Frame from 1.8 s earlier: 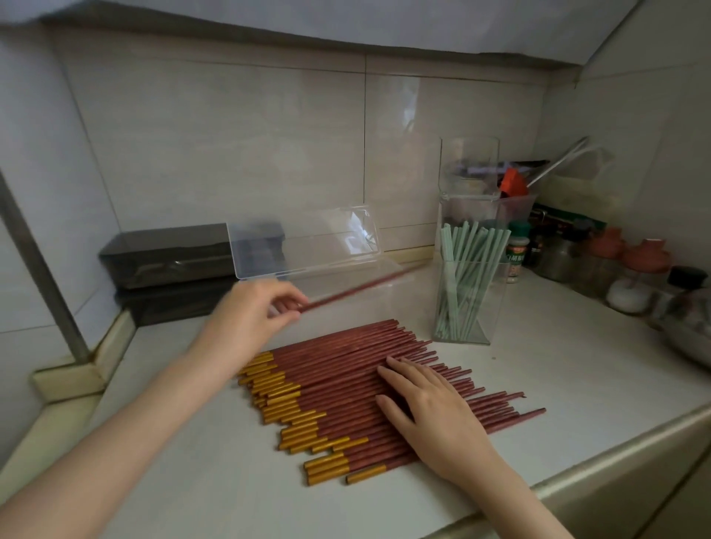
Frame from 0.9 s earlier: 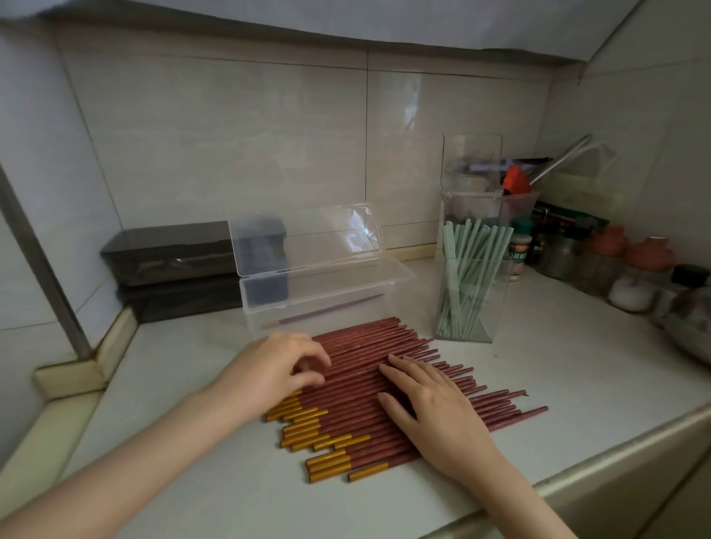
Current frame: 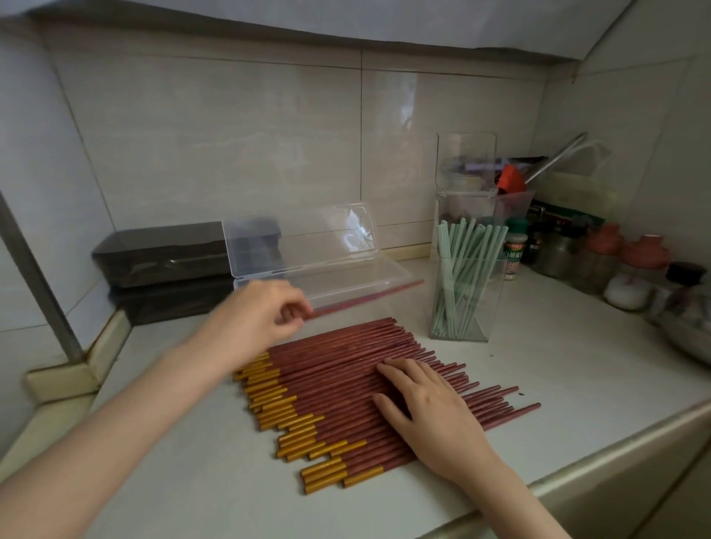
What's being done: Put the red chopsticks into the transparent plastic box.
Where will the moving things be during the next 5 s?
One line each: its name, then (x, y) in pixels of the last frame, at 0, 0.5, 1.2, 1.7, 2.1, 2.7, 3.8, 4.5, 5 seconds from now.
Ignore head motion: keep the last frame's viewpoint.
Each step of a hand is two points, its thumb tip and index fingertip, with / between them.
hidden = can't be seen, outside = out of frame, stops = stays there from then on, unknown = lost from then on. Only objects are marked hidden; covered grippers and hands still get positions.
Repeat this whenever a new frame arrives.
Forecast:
red chopstick with gold end: (339, 306) (318, 309) hidden hidden hidden hidden hidden hidden hidden
red chopstick with gold end: hidden hidden hidden (327, 287) (318, 297) (329, 322) stops
left hand: (304, 325)/(317, 316) (291, 301)/(299, 297) (315, 373)/(327, 363) (294, 311)/(308, 300) (291, 294)/(300, 295) (320, 341)/(329, 334) (292, 295)/(299, 293) (330, 390)/(332, 378) (320, 385)/(333, 375)

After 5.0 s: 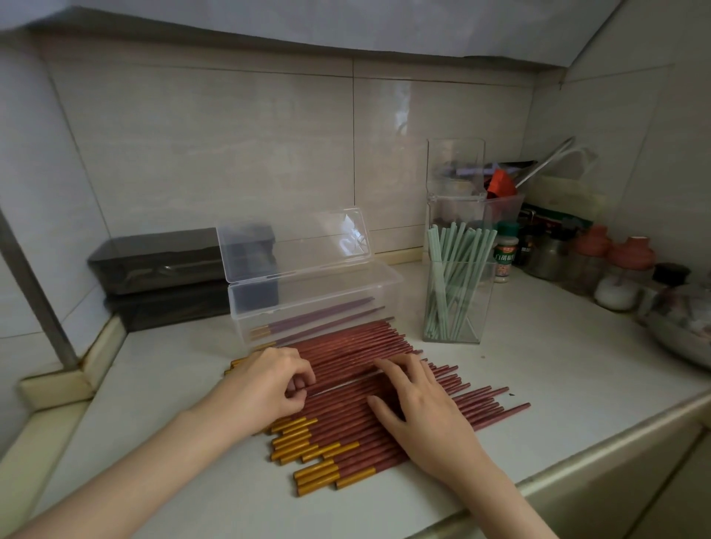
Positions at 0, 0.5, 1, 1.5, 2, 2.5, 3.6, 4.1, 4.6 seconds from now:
red chopstick with gold end: (342, 376) (319, 287) hidden hidden hidden hidden hidden hidden hidden
left hand: (314, 388)/(326, 379) (282, 298)/(290, 294) (308, 318)/(319, 308) (319, 387)/(329, 372) (310, 352)/(322, 343) (295, 300)/(299, 293) (307, 323)/(317, 310) (293, 298)/(295, 287) (327, 394)/(332, 377)
right hand: (366, 393)/(367, 351) (370, 397)/(364, 362) stops

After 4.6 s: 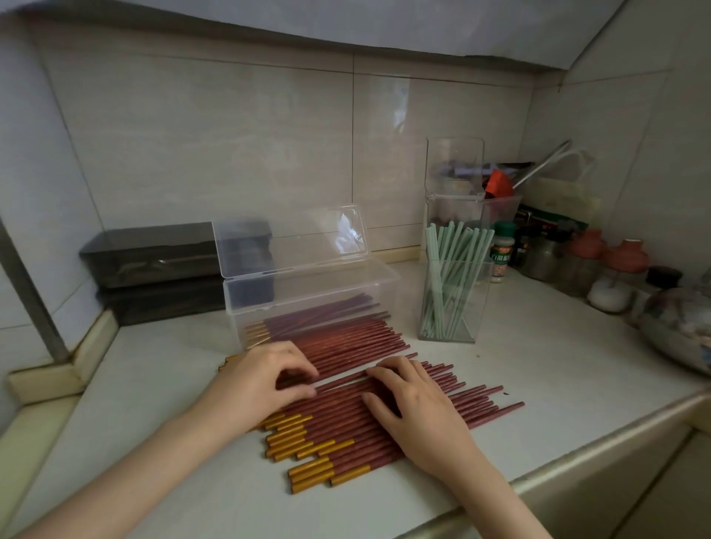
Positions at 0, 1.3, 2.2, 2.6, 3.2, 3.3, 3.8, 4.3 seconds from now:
red chopstick with gold end: hidden (328, 379) (333, 370) (323, 270) hidden hidden hidden hidden
red chopstick with gold end: hidden hidden hidden hidden hidden hidden (331, 366) (320, 282)
left hand: (322, 391)/(327, 374) (292, 296)/(298, 290) (323, 371)/(332, 364) (297, 282)/(308, 273) (319, 303)/(330, 293) (333, 348)/(341, 336) (322, 364)/(335, 352) (306, 288)/(313, 283)

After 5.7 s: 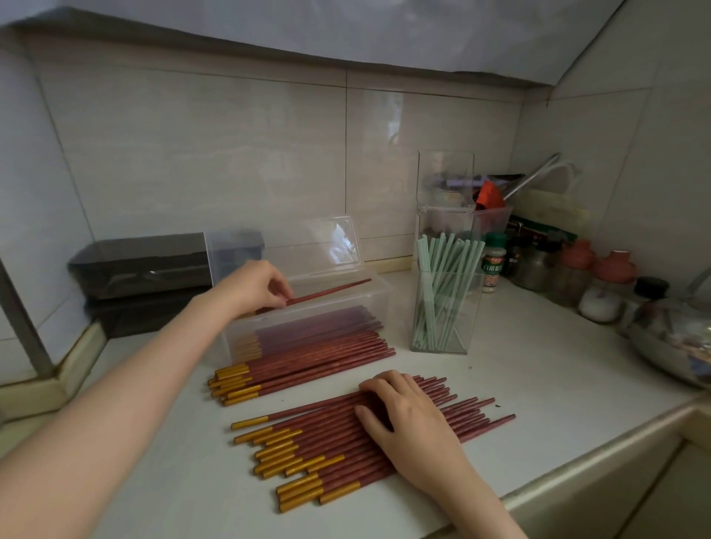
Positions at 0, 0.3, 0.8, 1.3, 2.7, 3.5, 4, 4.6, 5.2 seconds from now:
red chopstick with gold end: (311, 376) (311, 376) (311, 376) (318, 306) hidden hidden hidden hidden hidden
red chopstick with gold end: hidden hidden hidden hidden hidden hidden hidden (314, 358) (309, 291)
left hand: (285, 304)/(293, 298) (291, 303)/(296, 302) (310, 380)/(315, 368) (293, 319)/(307, 307) (299, 377)/(314, 366) (294, 301)/(299, 296) (306, 383)/(310, 379) (301, 374)/(302, 364) (293, 297)/(297, 291)

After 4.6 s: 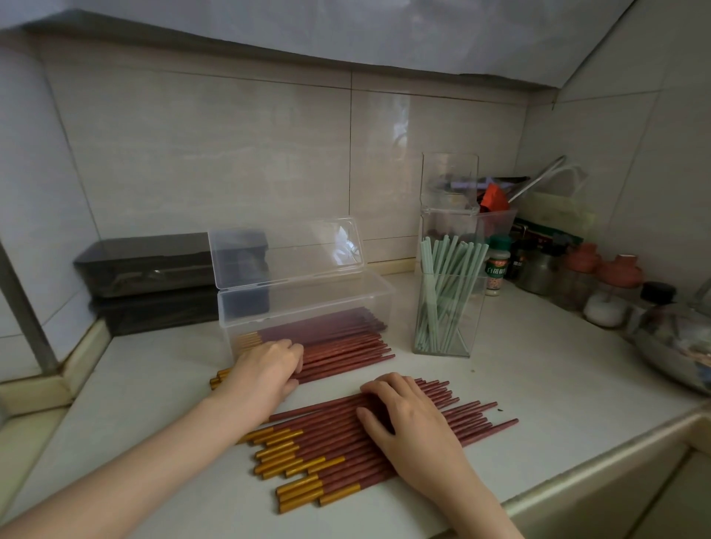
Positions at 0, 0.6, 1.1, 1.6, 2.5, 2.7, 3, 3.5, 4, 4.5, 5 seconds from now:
red chopstick with gold end: (315, 359) (311, 292) hidden hidden hidden hidden hidden hidden hidden hidden hidden
red chopstick with gold end: hidden hidden hidden (317, 365) (311, 324) hidden hidden hidden hidden hidden hidden
left hand: (302, 375)/(303, 364) (295, 298)/(299, 291) (311, 285)/(313, 281) (296, 368)/(305, 361) (295, 306)/(299, 301) (296, 292)/(303, 287) (311, 381)/(315, 368) (295, 325)/(304, 318) (297, 307)/(301, 304) (311, 373)/(319, 365) (296, 378)/(314, 368)

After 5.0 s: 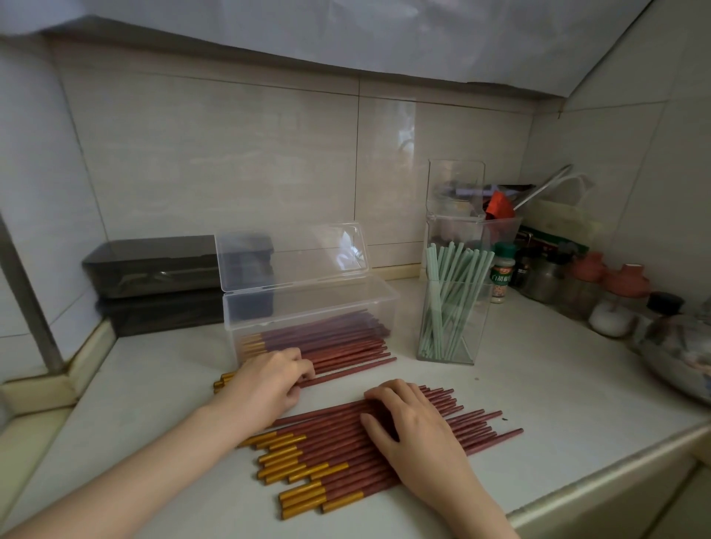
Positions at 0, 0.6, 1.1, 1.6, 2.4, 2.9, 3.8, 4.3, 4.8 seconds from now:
red chopstick with gold end: (318, 365) (328, 287) hidden hidden hidden hidden hidden hidden hidden
red chopstick with gold end: hidden (311, 378) (311, 378) (318, 376) (313, 309) hidden hidden hidden hidden
red chopstick with gold end: hidden hidden hidden hidden (311, 379) (311, 379) (319, 319) (320, 314) hidden
left hand: (300, 383)/(318, 372) (296, 304)/(319, 288) (304, 300)/(315, 293) (313, 372)/(319, 366) (299, 308)/(304, 306) (323, 315)/(328, 307) (300, 333)/(310, 321) (313, 303)/(311, 299) (323, 401)/(321, 402)
right hand: (357, 409)/(357, 386) (364, 415)/(356, 388) (364, 416)/(356, 388) (359, 413)/(356, 388) (362, 415)/(354, 385) (361, 417)/(354, 385) (364, 419)/(354, 384) (354, 426)/(353, 413) (357, 418)/(357, 399)

